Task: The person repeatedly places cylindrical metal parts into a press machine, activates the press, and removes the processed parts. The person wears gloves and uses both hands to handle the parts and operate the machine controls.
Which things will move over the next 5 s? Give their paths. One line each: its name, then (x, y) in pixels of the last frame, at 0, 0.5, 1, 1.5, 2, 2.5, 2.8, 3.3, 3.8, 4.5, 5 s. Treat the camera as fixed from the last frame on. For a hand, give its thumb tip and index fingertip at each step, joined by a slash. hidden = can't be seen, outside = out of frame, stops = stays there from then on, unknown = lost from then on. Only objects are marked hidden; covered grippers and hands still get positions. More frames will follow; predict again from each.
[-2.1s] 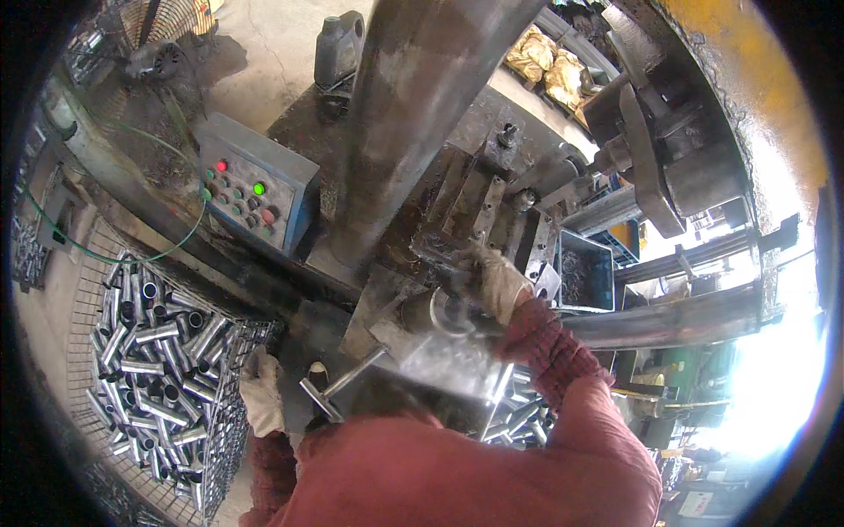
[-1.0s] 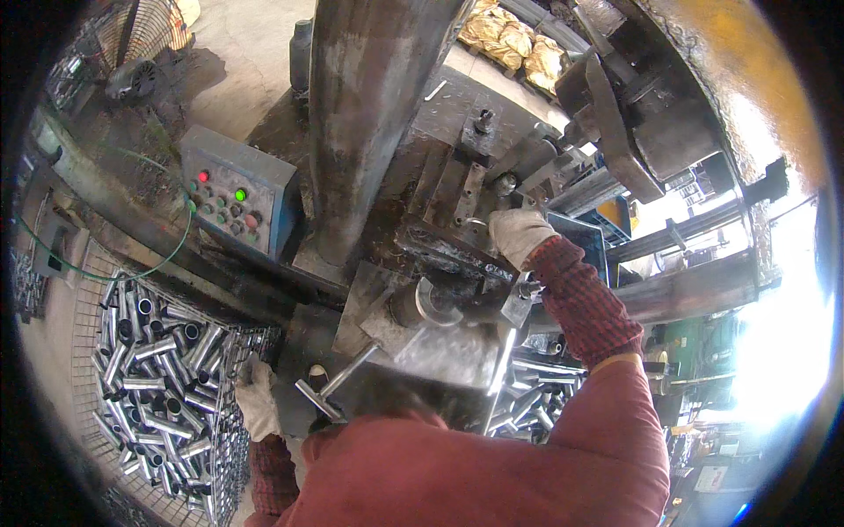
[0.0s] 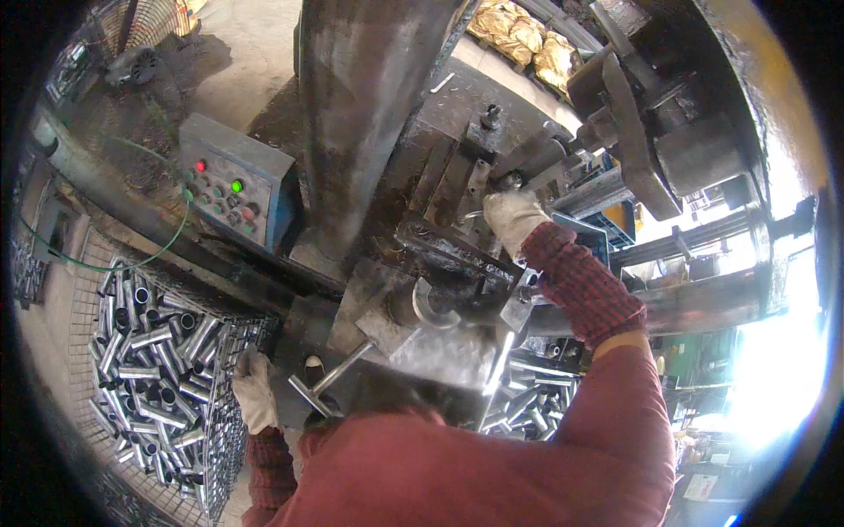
L-shaped metal hex key: (481, 212) (431, 218) (456, 198) (489, 221) (484, 210) (466, 270) (452, 262) (484, 220) (481, 218) (485, 212) (496, 189)
left hand: (260, 354)/(256, 351) (250, 346)/(253, 343) (241, 363)/(241, 361) (252, 354)/(252, 353) (256, 365)/(255, 361) (259, 362)/(260, 358) (262, 344)/(262, 340) (249, 365)/(249, 362) (262, 368)/(258, 362) (252, 374)/(251, 371) (219, 394)/(220, 392)
right hand: (499, 217)/(502, 218) (414, 197)/(396, 206) (454, 227)/(446, 221) (509, 234)/(510, 231) (509, 218)/(508, 213) (458, 265)/(450, 260) (446, 248)/(445, 251) (501, 239)/(500, 233) (497, 228)/(497, 225) (488, 215)/(496, 214) (505, 239)/(506, 236)

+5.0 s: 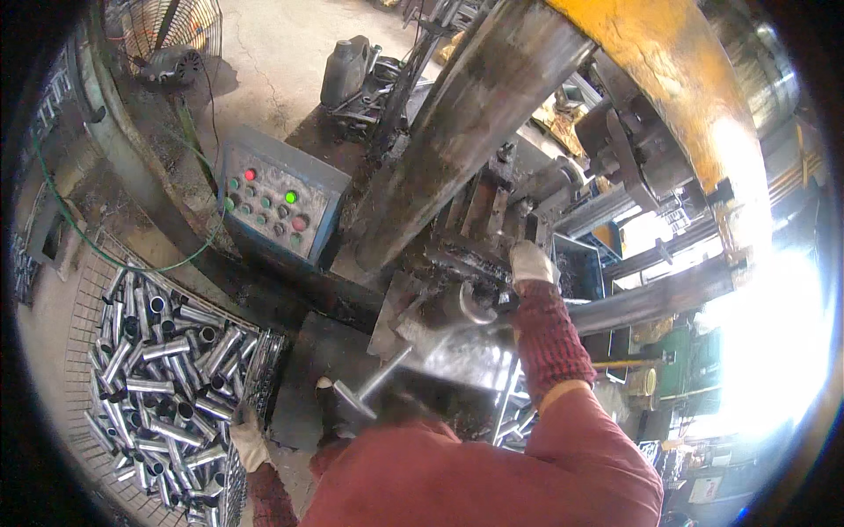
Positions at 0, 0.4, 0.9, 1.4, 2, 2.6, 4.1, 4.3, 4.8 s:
L-shaped metal hex key: (511, 212) (516, 199) (512, 198) stops
left hand: (248, 407)/(246, 406) (260, 371)/(256, 369) (256, 387)/(254, 388) (256, 383)/(250, 382) (249, 387)/(249, 392) (239, 376)/(239, 378) (249, 387)/(245, 388) (244, 383)/(241, 384) (250, 376)/(247, 380)
right hand: (519, 254)/(518, 252) (523, 220)/(521, 217) (516, 219)/(516, 214) (515, 219)/(512, 211) (502, 212)/(505, 210) (517, 207)/(519, 209) (503, 200)/(504, 206) (504, 195)/(504, 207) (501, 208)/(494, 216)

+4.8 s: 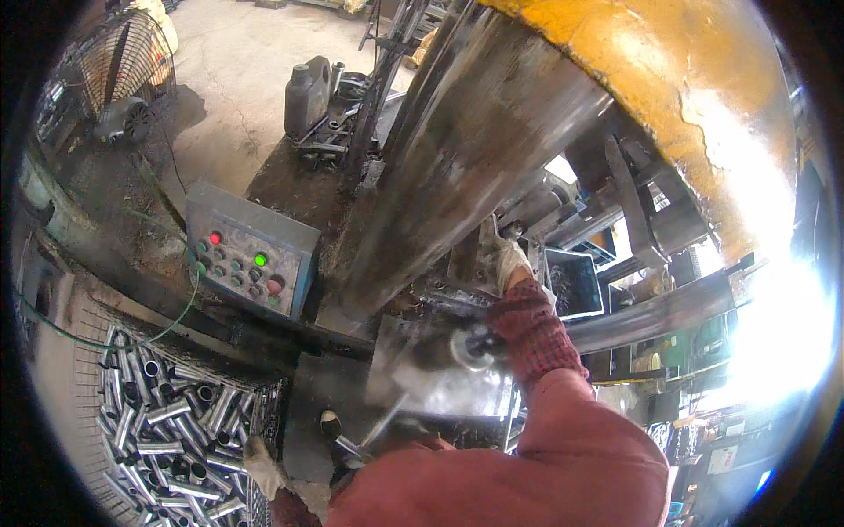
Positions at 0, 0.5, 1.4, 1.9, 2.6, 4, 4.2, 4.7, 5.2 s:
L-shaped metal hex key: (494, 225) (498, 244) (494, 244) (492, 241) (488, 236) (491, 265) (491, 264) (485, 258) (483, 257)
left hand: (254, 433)/(252, 435) (251, 415)/(250, 415) (264, 429)/(261, 430) (270, 435)/(264, 434) (274, 442)/(267, 439) (272, 439)/(266, 436) (276, 439)/(268, 437) (280, 446)/(275, 444) (290, 452)/(281, 447)
right hand: (488, 235)/(481, 242) (510, 254)/(504, 254) (509, 256)/(504, 252) (500, 247)/(502, 249) (496, 243)/(496, 246) (495, 268)/(503, 268) (495, 266)/(505, 263) (492, 261)/(498, 255) (492, 259)/(498, 251)

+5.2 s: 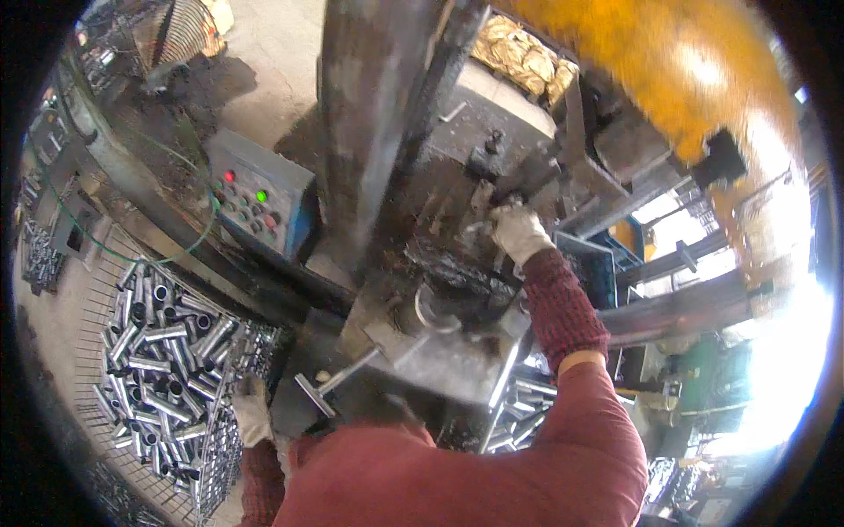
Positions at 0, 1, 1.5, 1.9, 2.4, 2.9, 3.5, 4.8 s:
L-shaped metal hex key: (480, 225) (463, 354) stops
cylindrical steel die on plate with T-handle: (398, 328) (397, 331) (406, 326) (444, 296) (483, 274) (487, 272) stops
left hand: (254, 381)/(250, 377) (310, 375)/(312, 378) (305, 374)/(306, 372) (320, 341)/(330, 345) (367, 333)/(379, 338) (412, 388)/(409, 373) (415, 372)/(412, 364) (436, 352)/(429, 349)
right hand: (488, 227)/(497, 221) (453, 364)/(457, 359) (478, 292)/(454, 296) (558, 277)/(524, 281) (586, 230)/(557, 231) (571, 219)/(553, 218) (569, 216)/(548, 212) (432, 387)/(438, 385)

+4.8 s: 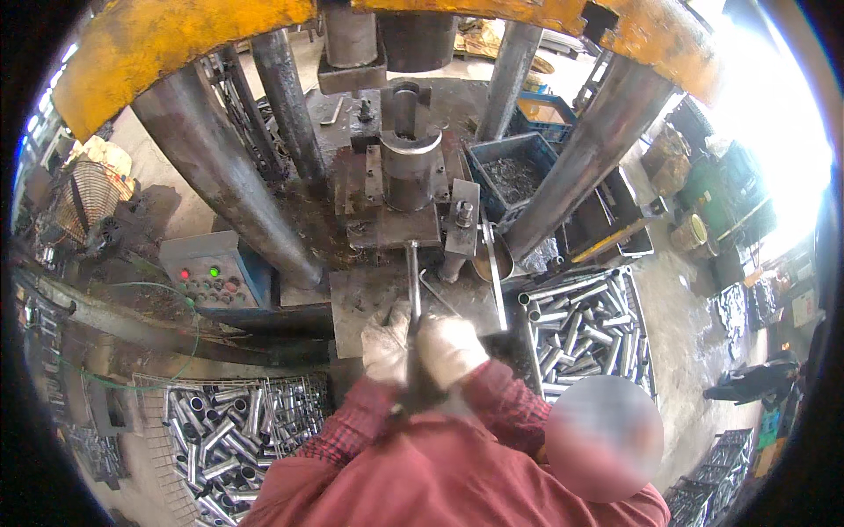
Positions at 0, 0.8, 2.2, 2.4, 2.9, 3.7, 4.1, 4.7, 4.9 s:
left hand: (404, 307)/(403, 310) (408, 303)/(401, 301) (400, 338)/(397, 332) (405, 335)/(397, 331) (403, 336)/(398, 339) (409, 346)/(405, 344) (420, 341)/(411, 341) stops

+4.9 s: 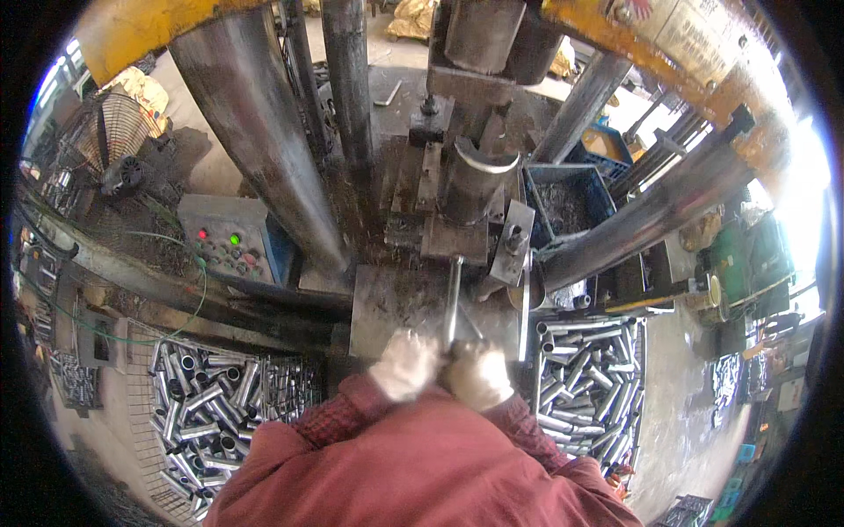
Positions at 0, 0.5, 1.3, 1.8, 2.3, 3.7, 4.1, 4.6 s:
left hand: (438, 356)/(429, 354) (432, 350)/(427, 347) (431, 357)/(430, 338) (433, 343)/(424, 328) (405, 324)/(414, 319) (413, 318)/(403, 310) (418, 315)/(401, 309) (417, 310)/(424, 320)
right hand: (456, 361)/(459, 356) (455, 356)/(458, 354) (508, 284)/(508, 265) (516, 128)/(499, 131) (513, 128)/(503, 119) (514, 351)/(507, 346) (466, 348)/(460, 345) (441, 351)/(443, 337)

